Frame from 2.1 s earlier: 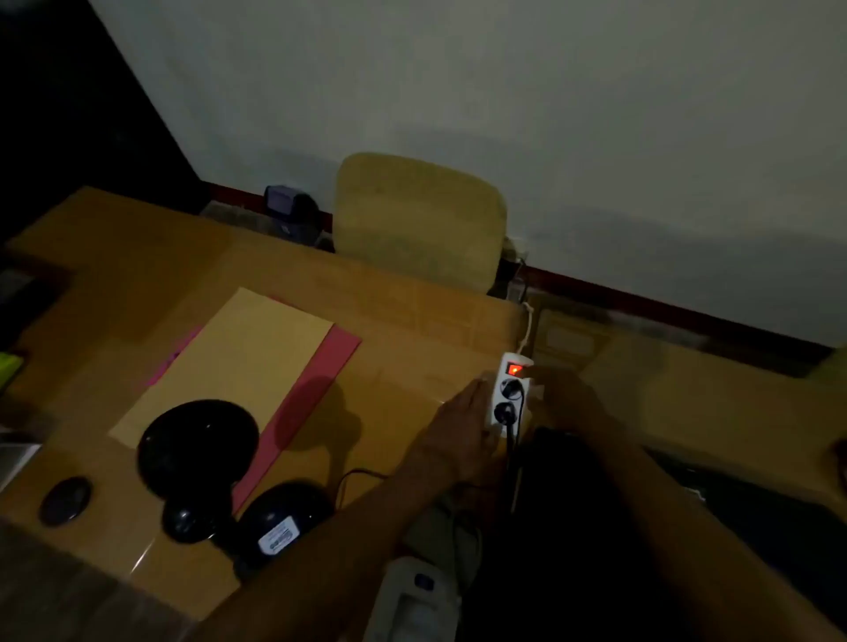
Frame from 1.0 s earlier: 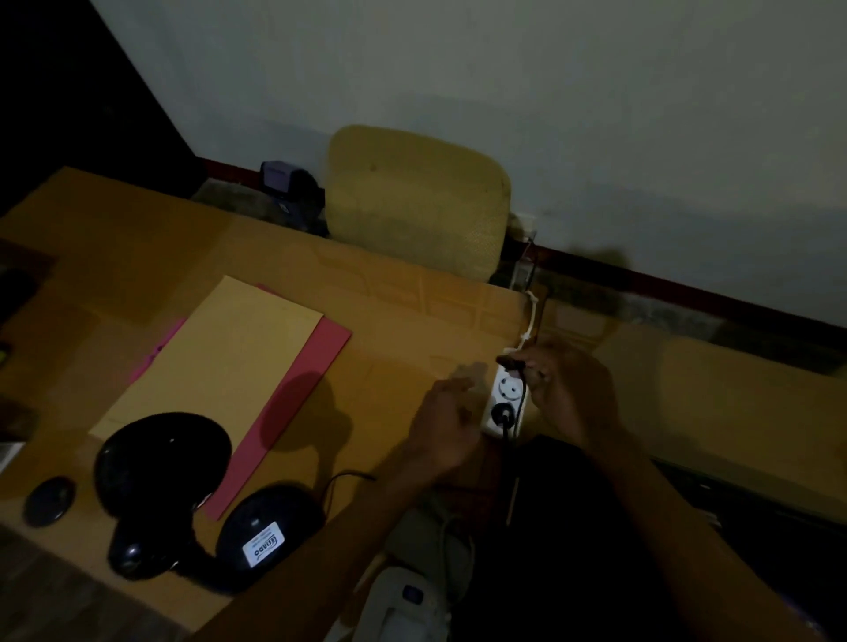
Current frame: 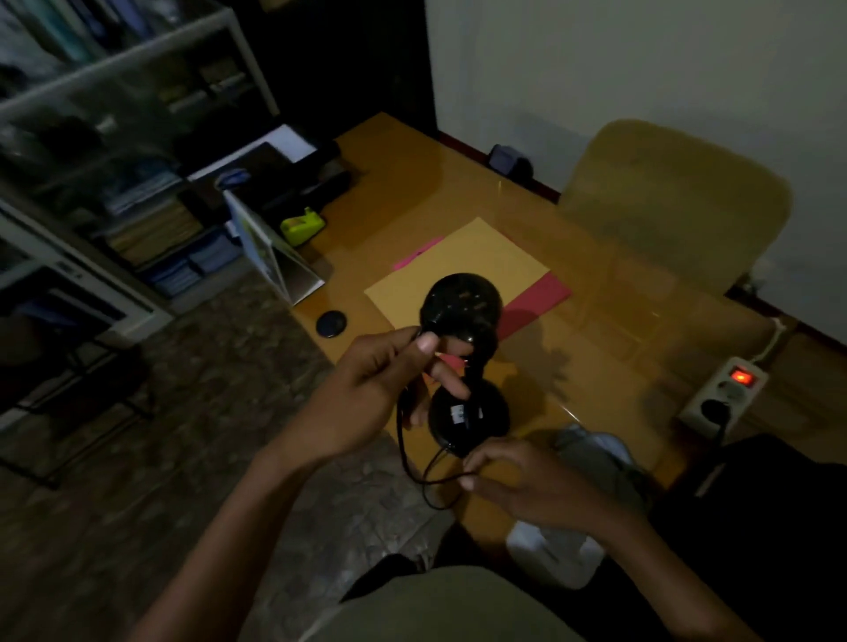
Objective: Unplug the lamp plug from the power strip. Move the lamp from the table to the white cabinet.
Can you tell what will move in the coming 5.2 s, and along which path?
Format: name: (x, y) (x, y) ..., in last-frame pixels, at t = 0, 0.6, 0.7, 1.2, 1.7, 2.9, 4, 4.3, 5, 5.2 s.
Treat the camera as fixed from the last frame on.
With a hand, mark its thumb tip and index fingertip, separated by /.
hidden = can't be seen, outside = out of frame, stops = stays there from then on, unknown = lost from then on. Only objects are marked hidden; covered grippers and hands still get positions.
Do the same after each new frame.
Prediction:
black gooseneck desk lamp: (467, 360) (467, 360) (467, 360) (467, 360) (483, 365) (467, 365) (464, 357) (441, 344) (304, 251) (244, 249)
black lamp plug with cord: (426, 339) (307, 425) (292, 435) (259, 435) (362, 379) (428, 388) (428, 380) (423, 368) (282, 293) (197, 301)
left hand: (430, 337)/(466, 350) (297, 445)/(335, 444) (292, 444)/(331, 450) (284, 434)/(299, 429) (378, 399)/(389, 401) (432, 400)/(438, 400) (426, 392)/(425, 386) (422, 383)/(421, 375) (280, 308)/(294, 306) (201, 316)/(218, 312)
right hand: (460, 476)/(462, 474) (342, 411)/(343, 400) (313, 418)/(310, 403) (313, 458)/(302, 445) (447, 445)/(482, 418) (479, 414)/(484, 404) (475, 404)/(462, 387) (458, 385)/(474, 368) (338, 314)/(360, 278) (265, 323)/(280, 290)

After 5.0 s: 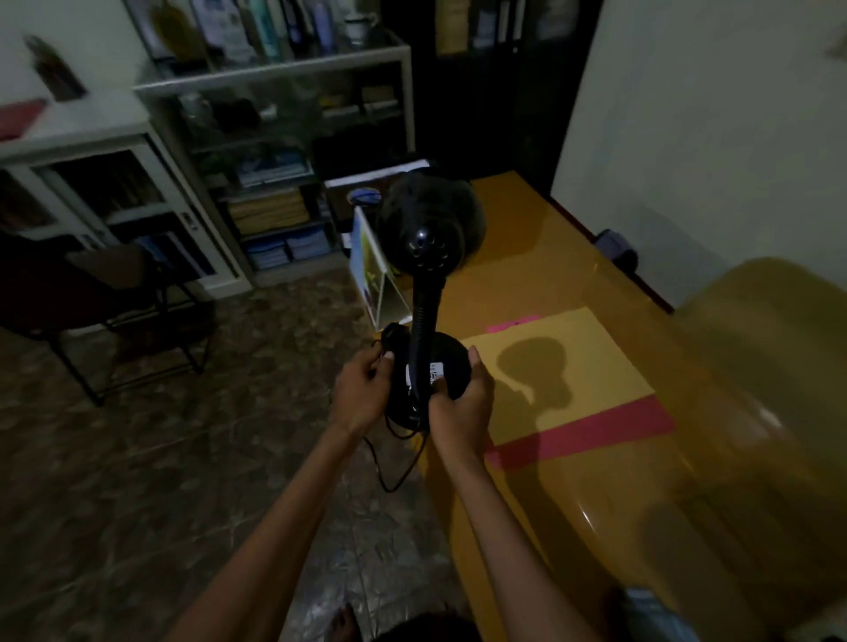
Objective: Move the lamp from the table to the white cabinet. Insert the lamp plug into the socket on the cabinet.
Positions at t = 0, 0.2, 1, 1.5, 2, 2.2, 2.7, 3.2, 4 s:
black gooseneck desk lamp: (427, 302) (367, 281) (125, 239) (114, 147) (45, 90) (39, 65) (56, 44) (71, 58) (80, 66)
black lamp plug with cord: (393, 336) (314, 317) (113, 279) (97, 190) (41, 126) (30, 98) (43, 70) (61, 81) (73, 93)
left hand: (388, 351)/(398, 351) (314, 333)/(329, 334) (108, 295)/(125, 297) (94, 201)/(108, 208) (41, 133)/(57, 140) (31, 105)/(44, 112) (44, 77)/(52, 81) (60, 85)/(68, 90) (72, 97)/(78, 96)
right hand: (439, 376)/(471, 346) (366, 359)/(390, 330) (135, 318)/(152, 288) (104, 207)/(129, 198) (55, 135)/(90, 124) (41, 106)/(76, 103) (54, 77)/(75, 75) (70, 88)/(86, 87) (83, 110)/(91, 93)

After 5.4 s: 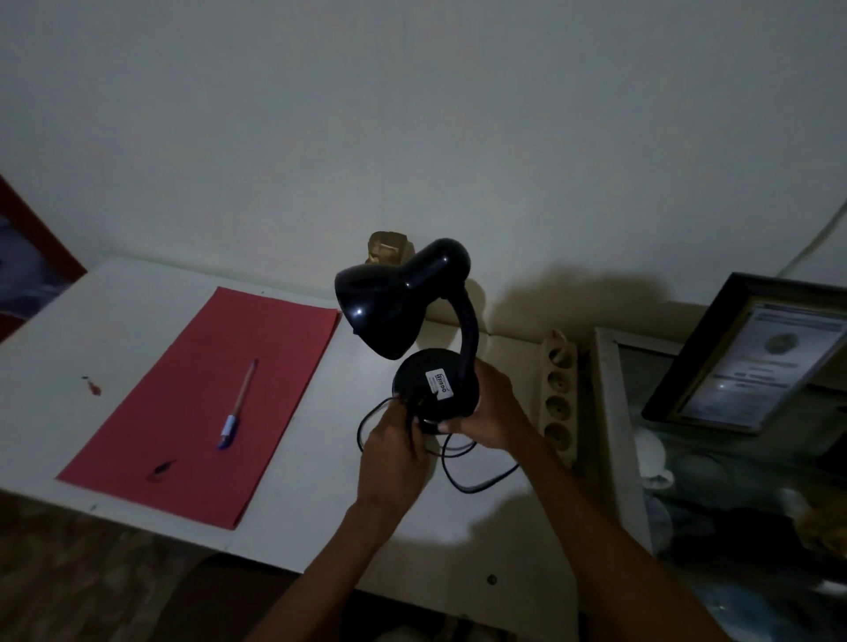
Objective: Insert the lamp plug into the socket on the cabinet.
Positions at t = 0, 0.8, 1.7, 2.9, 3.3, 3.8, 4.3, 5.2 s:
black gooseneck desk lamp: (437, 331) (446, 319) stops
black lamp plug with cord: (417, 396) (442, 374) (510, 417) (581, 381) (570, 377) (561, 378) stops
left hand: (411, 418)/(420, 408) (433, 391)/(436, 377) (498, 452)/(511, 421) (483, 440)/(494, 400) (494, 434)/(497, 399) (487, 431)/(494, 404) (489, 428)/(497, 403) (497, 416)/(506, 391)
right hand: (436, 434)/(452, 368) (444, 416)/(474, 358) (509, 431)/(494, 442) (586, 396)/(597, 392) (579, 380)/(586, 385) (583, 374)/(572, 373) (567, 365)/(558, 360) (563, 377)/(562, 368)

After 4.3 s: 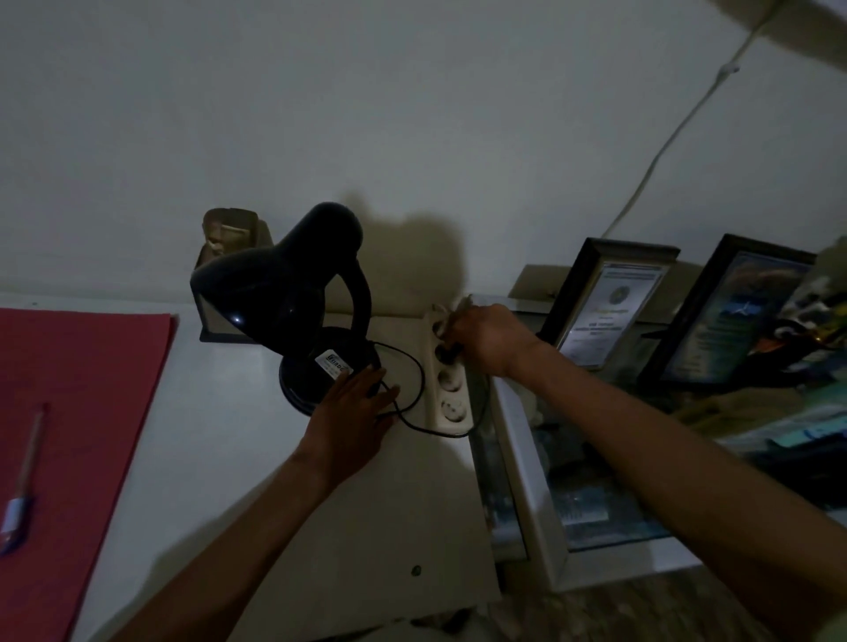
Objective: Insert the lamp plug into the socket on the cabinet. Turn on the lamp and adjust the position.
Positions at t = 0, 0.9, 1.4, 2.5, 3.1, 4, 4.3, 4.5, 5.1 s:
left hand: (388, 417)/(392, 389) (395, 404)/(399, 375) (387, 419)/(392, 396) (401, 385)/(413, 364) (386, 361)/(386, 344) (375, 390)/(334, 340) (378, 392)/(327, 340) (374, 397)/(322, 345) (334, 424)/(278, 367)
right hand: (454, 338)/(443, 334) (451, 350)/(448, 341) (448, 349)/(448, 343) (433, 372)/(421, 373) (448, 374)/(444, 365) (396, 336)/(394, 349) (389, 350)/(382, 353) (385, 347)/(378, 350) (332, 418)/(315, 379)

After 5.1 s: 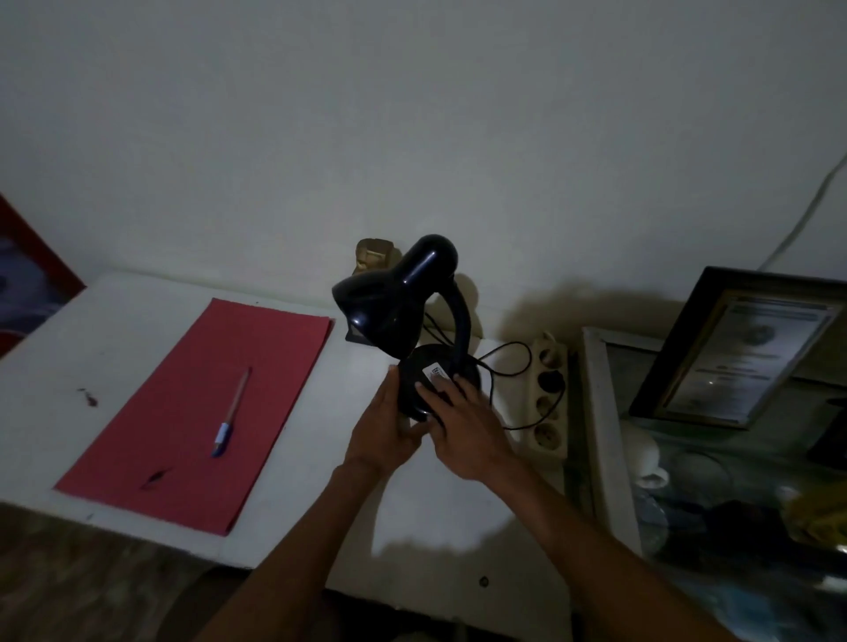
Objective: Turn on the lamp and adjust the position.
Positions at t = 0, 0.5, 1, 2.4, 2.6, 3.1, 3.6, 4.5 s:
left hand: (432, 424)/(394, 367) (402, 427)/(385, 389) (392, 436)/(386, 403) (389, 437)/(378, 397) (389, 437)/(378, 397) (389, 437)/(379, 396) (393, 438)/(380, 397) (406, 450)/(394, 408)
right hand: (429, 418)/(422, 382) (426, 417)/(424, 375) (429, 421)/(422, 372) (439, 430)/(426, 379) (420, 416)/(424, 382) (421, 421)/(426, 385) (416, 417)/(428, 380) (437, 426)/(455, 380)

